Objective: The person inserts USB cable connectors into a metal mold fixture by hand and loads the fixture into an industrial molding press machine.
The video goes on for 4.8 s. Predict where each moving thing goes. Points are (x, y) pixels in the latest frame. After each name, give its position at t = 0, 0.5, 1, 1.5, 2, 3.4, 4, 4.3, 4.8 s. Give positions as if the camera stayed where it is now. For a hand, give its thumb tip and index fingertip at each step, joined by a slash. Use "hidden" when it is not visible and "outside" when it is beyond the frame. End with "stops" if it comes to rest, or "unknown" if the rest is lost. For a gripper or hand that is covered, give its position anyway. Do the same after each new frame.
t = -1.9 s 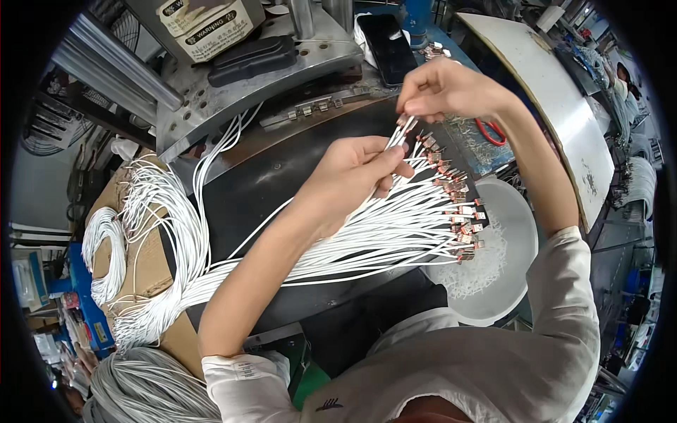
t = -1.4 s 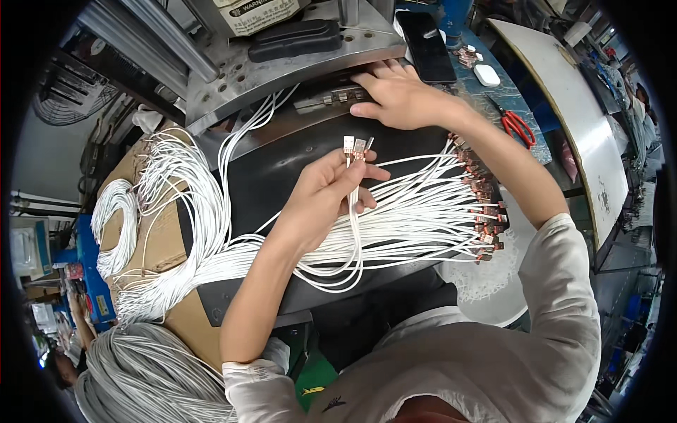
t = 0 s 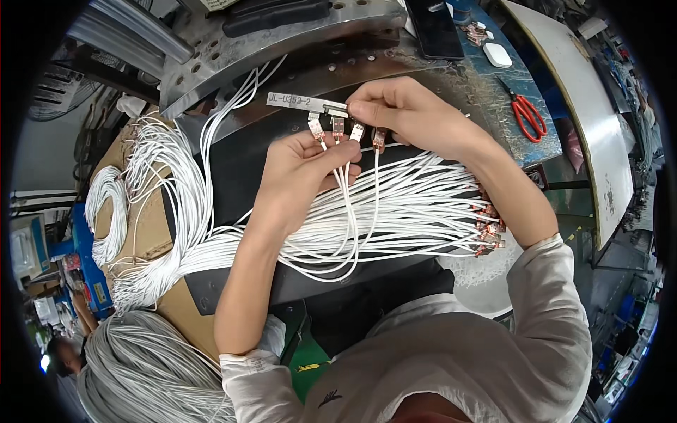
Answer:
metal mold fixture bar: (326, 107) (331, 104) (340, 106) (355, 103) (361, 103) (318, 66) hidden hidden hidden
bunch of four white USB cables: (354, 206) (362, 207) (369, 207) (380, 180) (381, 172) (344, 123) (285, 124) (301, 121) (219, 122)
left hand: (354, 146)/(355, 144) (361, 153)/(360, 154) (364, 152)/(363, 152) (337, 148)/(329, 145) (292, 59)/(291, 49) (388, 135)/(364, 131) (303, 51)/(294, 61) (308, 44)/(291, 48) (304, 363)/(326, 319)
right hand: (351, 110)/(349, 118) (356, 107)/(355, 112) (357, 128)/(352, 111) (373, 111)/(360, 96) (314, 2)/outside (355, 57)/(342, 55) outside (305, 10)/outside (463, 353)/(434, 355)

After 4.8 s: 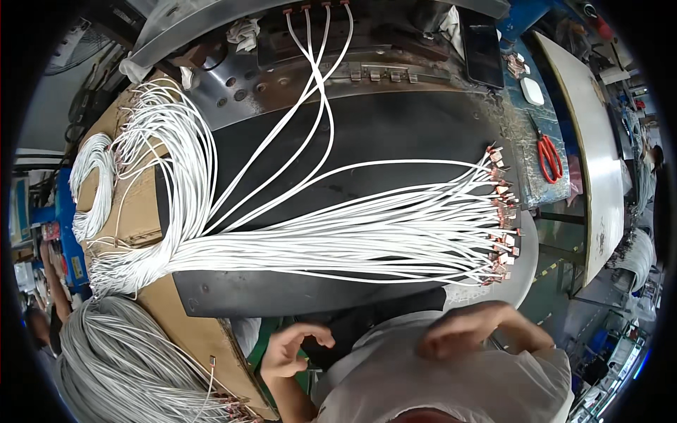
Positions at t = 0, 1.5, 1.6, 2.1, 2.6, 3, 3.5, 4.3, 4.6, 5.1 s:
metal mold fixture bar: (389, 75) (389, 75) (389, 75) (389, 75) (389, 75) (389, 75) (389, 75) (377, 100) (371, 94) (370, 113)
bunch of four white USB cables: hidden hidden hidden (332, 215) (341, 172) (359, 176) (464, 175) (374, 236) (380, 232) (385, 232)
left hand: (301, 376)/(325, 331) (244, 146)/(240, 122) (293, 198)/(290, 169) (259, 210)/(252, 195) (260, 175)/(250, 159) (294, 185)/(293, 178) (461, 188)/(454, 195) (386, 166)/(386, 157) (395, 164)/(389, 159) (394, 165)/(391, 161)
right hand: (454, 373)/(426, 373) (400, 184)/(389, 161) (404, 184)/(393, 158) (399, 230)/(381, 201) (435, 220)/(412, 194) (428, 191)/(403, 150) (531, 112)/(504, 118) (393, 110)/(403, 99) (395, 105)/(386, 124) (397, 118)/(391, 127)

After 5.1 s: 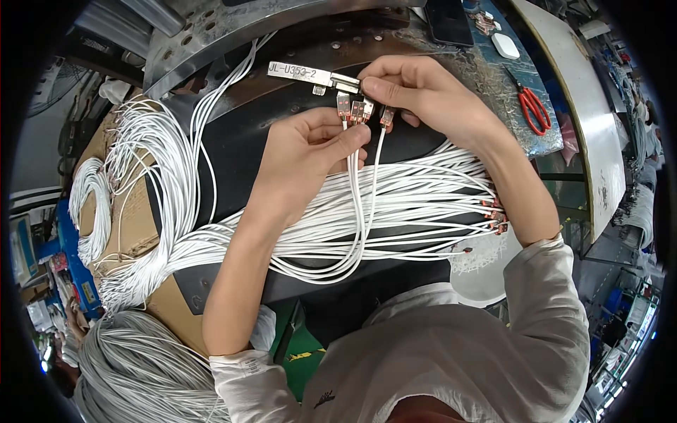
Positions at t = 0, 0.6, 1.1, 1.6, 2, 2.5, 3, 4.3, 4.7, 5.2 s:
metal mold fixture bar: (328, 79) (334, 89) (336, 101) (344, 103) (362, 86) (362, 86) (362, 86) hidden hidden hidden
bunch of four white USB cables: (206, 104) (206, 104) (206, 104) (206, 104) (207, 99) (235, 103) hidden hidden hidden hidden
bunch of four white USB cables: (362, 196) (367, 200) (375, 202) (381, 200) (389, 177) (389, 177) (389, 177) (304, 114) (297, 107) (297, 107)
left hand: (367, 131)/(366, 128) (359, 123)/(362, 125) (357, 124)/(358, 133) (340, 120)/(333, 134) (287, 40)/(282, 26) (315, 90)/(304, 96) (260, 172)/(239, 142) (330, 35)/(304, 38) (337, 350)/(354, 306) (288, 256)/(290, 252)
right hand: (362, 83)/(360, 94) (370, 94)/(368, 97) (374, 123)/(370, 106) (379, 123)/(367, 104) outside (371, 3)/outside (434, 67)/(428, 57) outside (489, 340)/(463, 343) (454, 205)/(443, 199)

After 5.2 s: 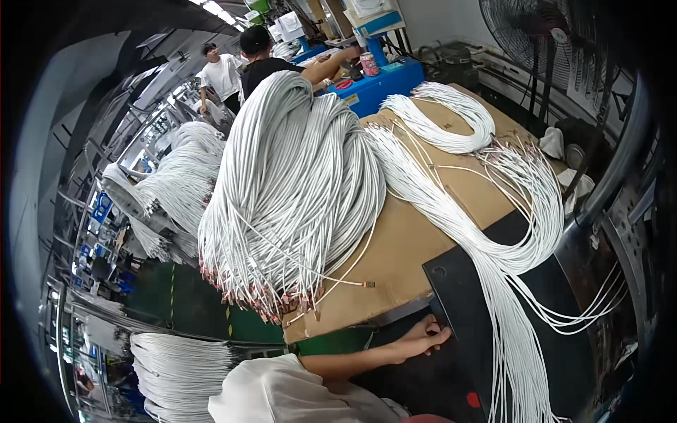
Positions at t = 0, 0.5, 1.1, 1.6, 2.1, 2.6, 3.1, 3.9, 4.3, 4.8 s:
metal mold fixture bar: hidden hidden hidden hidden hidden hidden hidden (587, 328) (600, 330) (605, 343)
bunch of four white USB cables: hidden hidden hidden hidden hidden (589, 314) (556, 390) (518, 380) (523, 374) (536, 384)
left hand: (449, 331)/(443, 328) (450, 329)/(444, 325) (548, 362)/(555, 355) (520, 351)/(532, 324) (523, 341)/(532, 329) (569, 287)/(565, 283) (568, 410)/(561, 414) (562, 366)/(566, 364) (559, 363)/(556, 359) (562, 369)/(561, 365)
right hand: outside outside outside/(492, 391) outside/(567, 404) outside/(569, 403) (575, 379)/(572, 381) unknown

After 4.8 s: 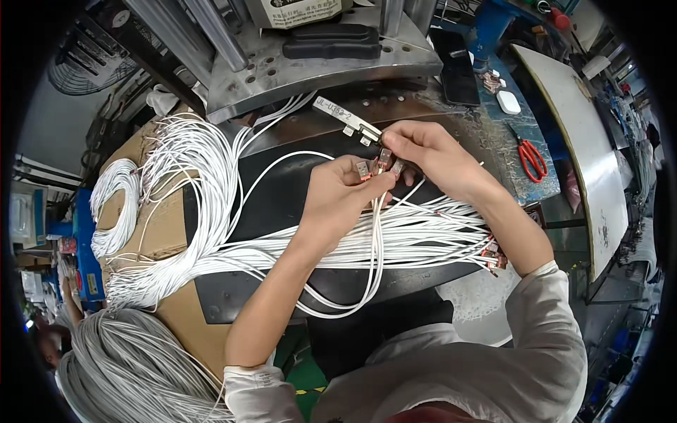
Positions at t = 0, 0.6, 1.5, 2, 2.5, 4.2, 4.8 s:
metal mold fixture bar: (362, 126) (374, 120) (366, 152) (337, 158) (337, 158) hidden hidden
bunch of four white USB cables: (252, 129) (252, 129) (252, 129) (252, 129) (285, 117) hidden hidden
bunch of four white USB cables: (378, 243) (379, 235) (388, 240) (382, 206) (382, 206) (340, 129) (349, 150)
left hand: (390, 177)/(387, 173) (382, 175)/(384, 178) (385, 181)/(386, 179) (333, 169)/(324, 168) (348, 91)/(339, 77) (379, 145)/(362, 131) (364, 103)/(357, 103)
right hand: (386, 134)/(383, 151) (392, 149)/(387, 143) (392, 169)/(383, 152) (369, 101)/(360, 87) (405, 46)/(400, 34) (357, 105)/(338, 92) (361, 77)/(351, 65)

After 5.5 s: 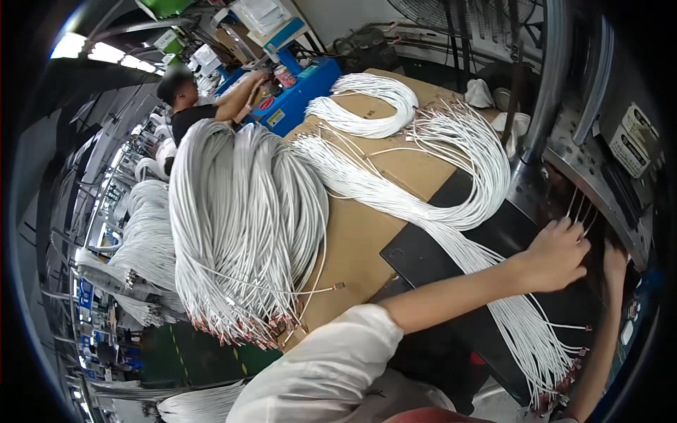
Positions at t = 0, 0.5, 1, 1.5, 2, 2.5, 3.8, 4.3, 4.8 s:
metal mold fixture bar: hidden (568, 234) (568, 234) (568, 234) (568, 234) (568, 234) (568, 234) (569, 235) (561, 255)
bunch of four white USB cables: (566, 233) (530, 197) stops
bunch of four white USB cables: hidden hidden hidden hidden hidden (549, 308) (568, 259) (515, 315) (515, 318)
left hand: (576, 271)/(578, 249) (402, 320)/(404, 314) (402, 306)/(399, 298) (529, 294)/(544, 283) (508, 303)/(515, 286) (519, 273)/(523, 265) (538, 248)/(536, 252) (563, 299)/(559, 304) (548, 296)/(550, 290)
right hand: (595, 247)/(599, 232) (485, 401)/(486, 388) (496, 393)/(491, 371) (530, 382)/(538, 361) (606, 283)/(622, 271) (565, 335)/(573, 320) (574, 316)/(575, 308) (578, 267)/(576, 256) (568, 274)/(569, 275)

